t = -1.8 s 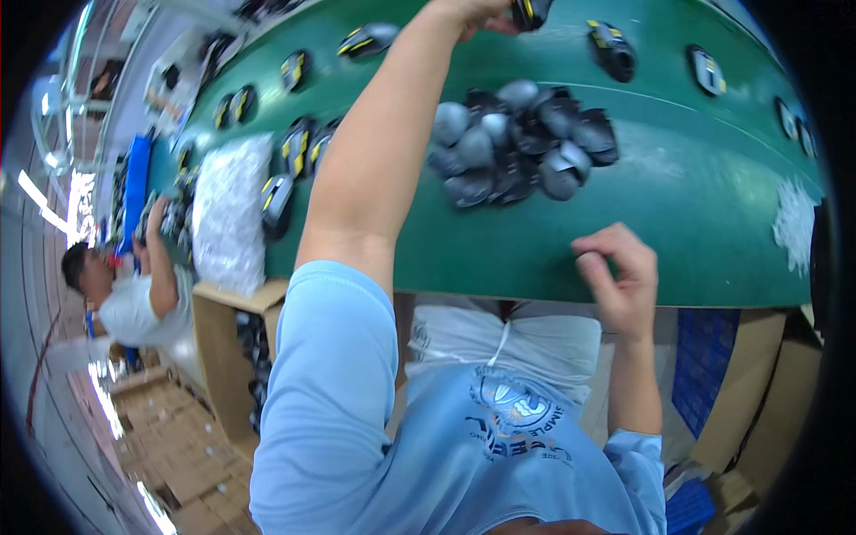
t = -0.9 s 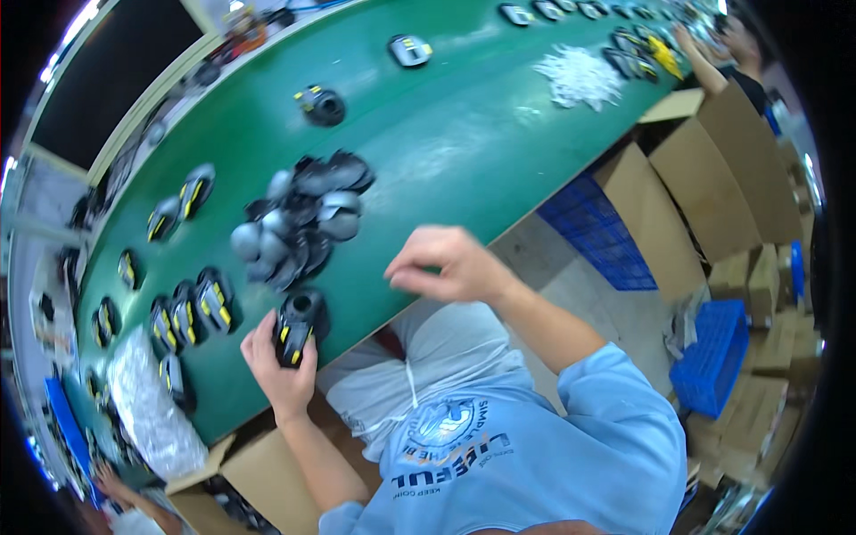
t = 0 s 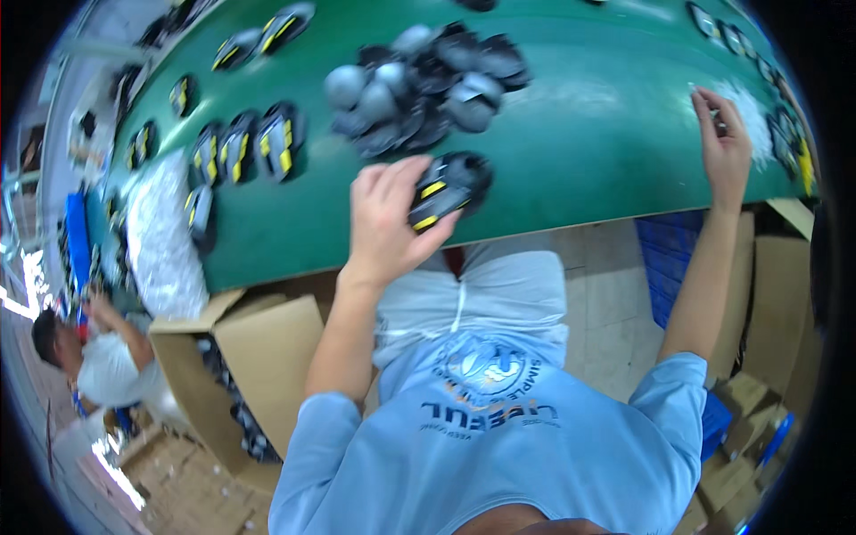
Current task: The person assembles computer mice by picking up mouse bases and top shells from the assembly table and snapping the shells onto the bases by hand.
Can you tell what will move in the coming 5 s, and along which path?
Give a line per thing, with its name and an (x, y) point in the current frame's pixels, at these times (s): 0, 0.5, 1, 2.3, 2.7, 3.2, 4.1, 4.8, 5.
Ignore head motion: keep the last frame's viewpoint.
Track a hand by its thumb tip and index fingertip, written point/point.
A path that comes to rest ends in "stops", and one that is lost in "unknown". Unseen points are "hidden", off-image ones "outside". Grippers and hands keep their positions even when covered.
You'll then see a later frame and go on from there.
black and yellow mouse base: (448, 190) (446, 189) (443, 190) (391, 214) (405, 216) (416, 219) (407, 214) (458, 239) (464, 233)
gray mouse top shell: hidden hidden hidden (382, 100) (419, 175) (436, 199) (433, 195) (476, 212) (480, 207)
small translucent plastic strip: (694, 90) (457, 179) (460, 182) hidden hidden hidden hidden hidden hidden
left hand: (443, 212)/(425, 159) (452, 214)/(429, 162) (458, 215)/(453, 157) (401, 236)/(362, 189) (413, 242)/(375, 191) (425, 243)/(393, 189) (419, 240)/(388, 188) (475, 248)/(444, 237) (485, 245)/(454, 231)
right hand: (694, 95)/(696, 86) (464, 189)/(469, 174) (455, 183)/(475, 176) (405, 98)/(380, 93) (439, 208)/(407, 142) (445, 218)/(429, 179) (449, 223)/(419, 180) (492, 134)/(470, 187) (523, 119)/(480, 174)

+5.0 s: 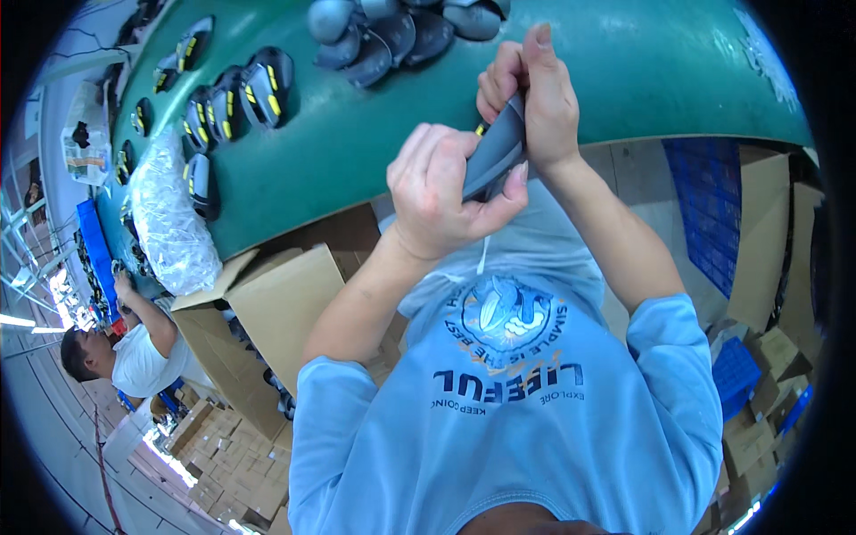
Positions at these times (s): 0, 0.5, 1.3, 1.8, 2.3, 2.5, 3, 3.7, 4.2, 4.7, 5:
black and yellow mouse base: (494, 154) (458, 130) (444, 132) (445, 123) (444, 123) (443, 126) (414, 101) (259, 68) (197, 66) stops
black and yellow mouse base: outside outside outside outside outside outside outside outside (355, 52) (475, 103) (484, 112)
gray mouse top shell: (510, 123) (490, 96) (478, 119) (478, 109) (475, 109) (475, 111) (442, 81) hidden hidden hidden hidden
small translucent plastic strip: hidden hidden hidden hidden hidden hidden hidden hidden hidden (694, 64) (569, 86)
left hand: (519, 168)/(482, 152) (454, 134)/(443, 99) (483, 154)/(418, 125) (478, 148)/(418, 118) (471, 143)/(413, 113) (475, 148)/(421, 119) (439, 115)/(404, 93) outside/(247, 15) (352, 122)/(315, 57) (482, 156)/(419, 129) (464, 149)/(489, 103)
right hand: (550, 22)/(507, 86) (507, 119)/(480, 106) (471, 179)/(478, 109) (470, 169)/(475, 100) (465, 162)/(473, 106) (470, 168)/(468, 101) (486, 153)/(478, 72) (589, 89)/(582, 71) (744, 64)/(747, 66) (694, 56)/(695, 45) (581, 95)/(589, 85)

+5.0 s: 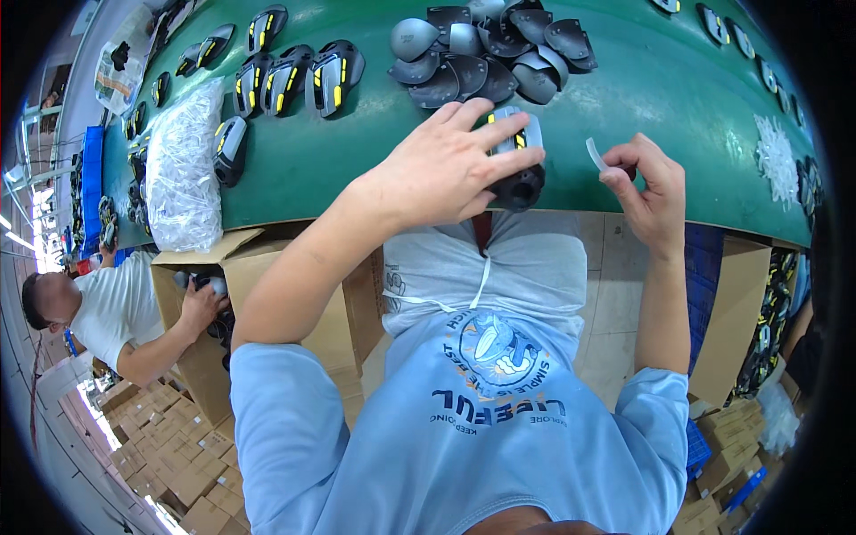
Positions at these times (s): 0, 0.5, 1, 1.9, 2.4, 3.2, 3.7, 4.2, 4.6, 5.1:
black and yellow mouse base: (515, 158) (485, 152) (484, 153) (481, 154) (479, 157) (477, 163) (471, 173) (473, 165) (471, 161) (480, 168)
small translucent plastic strip: (595, 154) (542, 130) (508, 137) (489, 151) (493, 145) (505, 137) (513, 132) (492, 156) hidden hidden
left hand: (490, 186)/(525, 152) (507, 179)/(464, 130) (495, 160)/(504, 144) (492, 161)/(475, 126) (489, 145)/(477, 129) (460, 142)/(464, 123) (488, 178)/(469, 137) (503, 186)/(484, 124) (492, 188)/(485, 129) (483, 182)/(477, 130)
right hand: (603, 164)/(612, 156) (540, 149)/(545, 140) (500, 180)/(502, 156) (500, 160)/(512, 154) (497, 162)/(506, 141) (495, 165)/(488, 130) (518, 156)/(511, 126) (501, 160)/(504, 142) (511, 190)/(491, 150) (513, 199)/(483, 150)

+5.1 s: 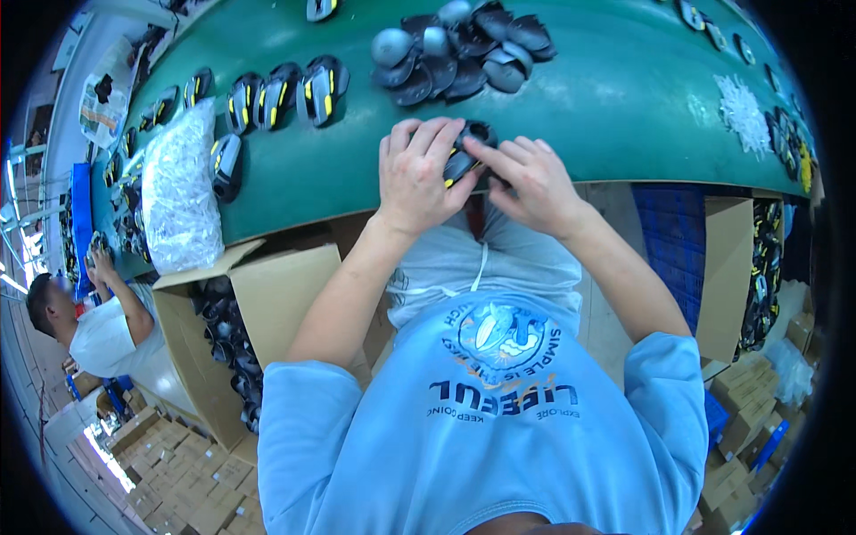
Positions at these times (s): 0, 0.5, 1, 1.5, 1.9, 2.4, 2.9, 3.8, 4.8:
black and yellow mouse base: (467, 152) (460, 143) (466, 144) (462, 146) (463, 146) (467, 142) (467, 164) (469, 165) (544, 128)
gray mouse top shell: hidden (516, 30) (516, 30) (516, 30) (505, 22) (508, 112) (493, 155) (503, 147) (553, 114)
dark mouse top shell: hidden hidden hidden (551, 41) (524, 32) (556, 32) stops
left hand: (470, 169)/(459, 122) (469, 162)/(437, 108) (472, 164)/(444, 111) (468, 165)/(439, 114) (469, 165)/(442, 114) (479, 167)/(455, 109) (478, 189)/(458, 112) (478, 193)/(461, 116) (558, 172)/(527, 142)
right hand: (499, 181)/(467, 139) (531, 48)/(528, 37) (525, 29)/(534, 20) (540, 21)/(554, 20) (514, 42)/(519, 22) (535, 112)/(521, 102) (503, 178)/(484, 147) (511, 171)/(492, 126) (589, 108)/(570, 93)

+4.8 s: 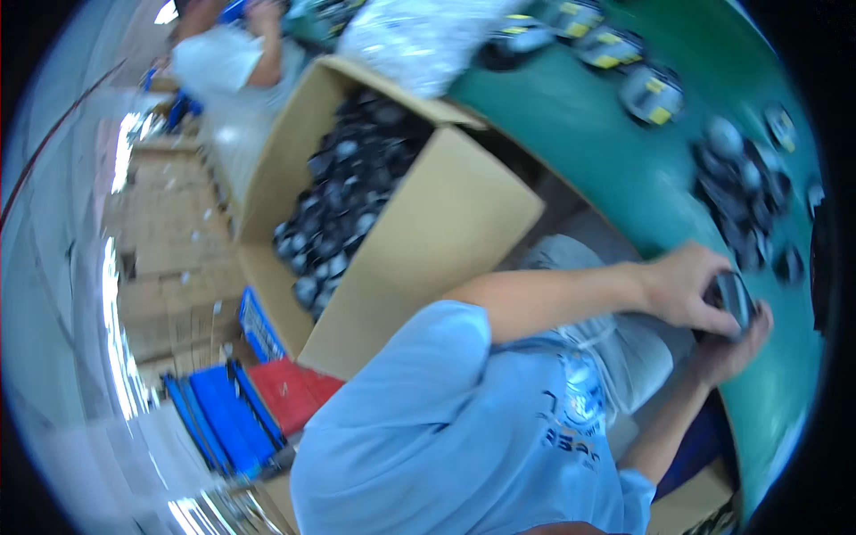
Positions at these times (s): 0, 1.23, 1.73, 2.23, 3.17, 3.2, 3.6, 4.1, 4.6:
black and yellow mouse base: (729, 302) (705, 295) (704, 283) (711, 276) (695, 272) (695, 269) (684, 35) (652, 3) (652, 3)
gray mouse top shell: (742, 302) (701, 317) (702, 299) (713, 295) (700, 283) (698, 279) (693, 37) hidden hidden
left hand: (721, 348)/(720, 302) (690, 271)/(694, 246) (673, 310)/(696, 253) (687, 304)/(693, 237) (676, 283)/(680, 222) (674, 283)/(678, 222) (697, 19)/(659, 29) (742, 68)/(702, 31) (658, 246)/(685, 187)
right hand: (755, 322)/(755, 296) (694, 339)/(701, 304) (709, 305)/(698, 299) (695, 310)/(710, 279) (665, 292)/(710, 273) (663, 292)/(710, 271) (697, 330)/(716, 314) (705, 316)/(718, 299) (780, 421)/(780, 427)

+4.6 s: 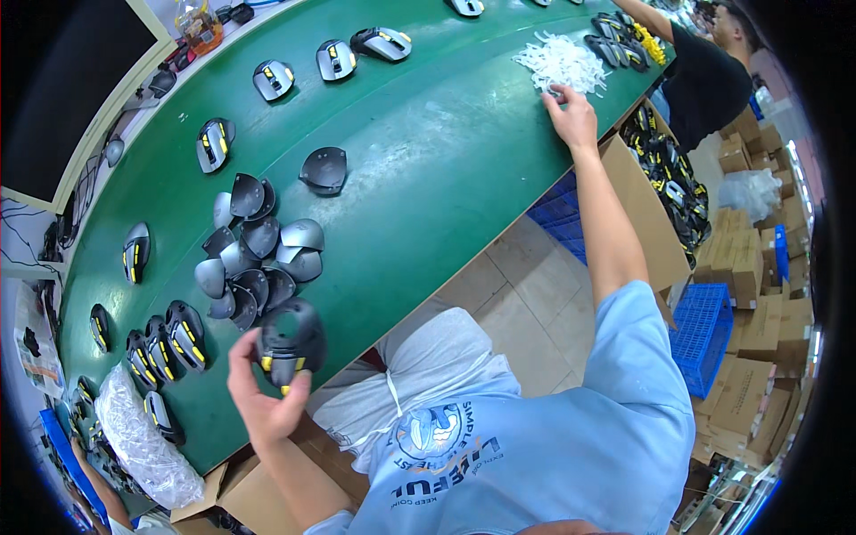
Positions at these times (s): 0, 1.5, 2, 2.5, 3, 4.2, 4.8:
black and yellow mouse base: (290, 345) (324, 312) (316, 313) (320, 319) (323, 313) (327, 311) (332, 318)
gray mouse top shell: hidden hidden hidden hidden hidden (362, 307) (337, 312)
small translucent plastic strip: (551, 92) (323, 298) (336, 305) (330, 312) (330, 302) hidden hidden
left hand: (302, 375)/(257, 332) (329, 335)/(309, 301) (340, 339)/(335, 309) (339, 347)/(331, 313) (327, 335)/(304, 305) (345, 330)/(313, 296) (354, 326)/(315, 288)
right hand: (544, 93)/(552, 89) (340, 281)/(322, 285) (344, 283)/(321, 288) (345, 327)/(324, 297) (346, 318)/(332, 285) (370, 280)/(350, 285) (347, 319)/(324, 294)

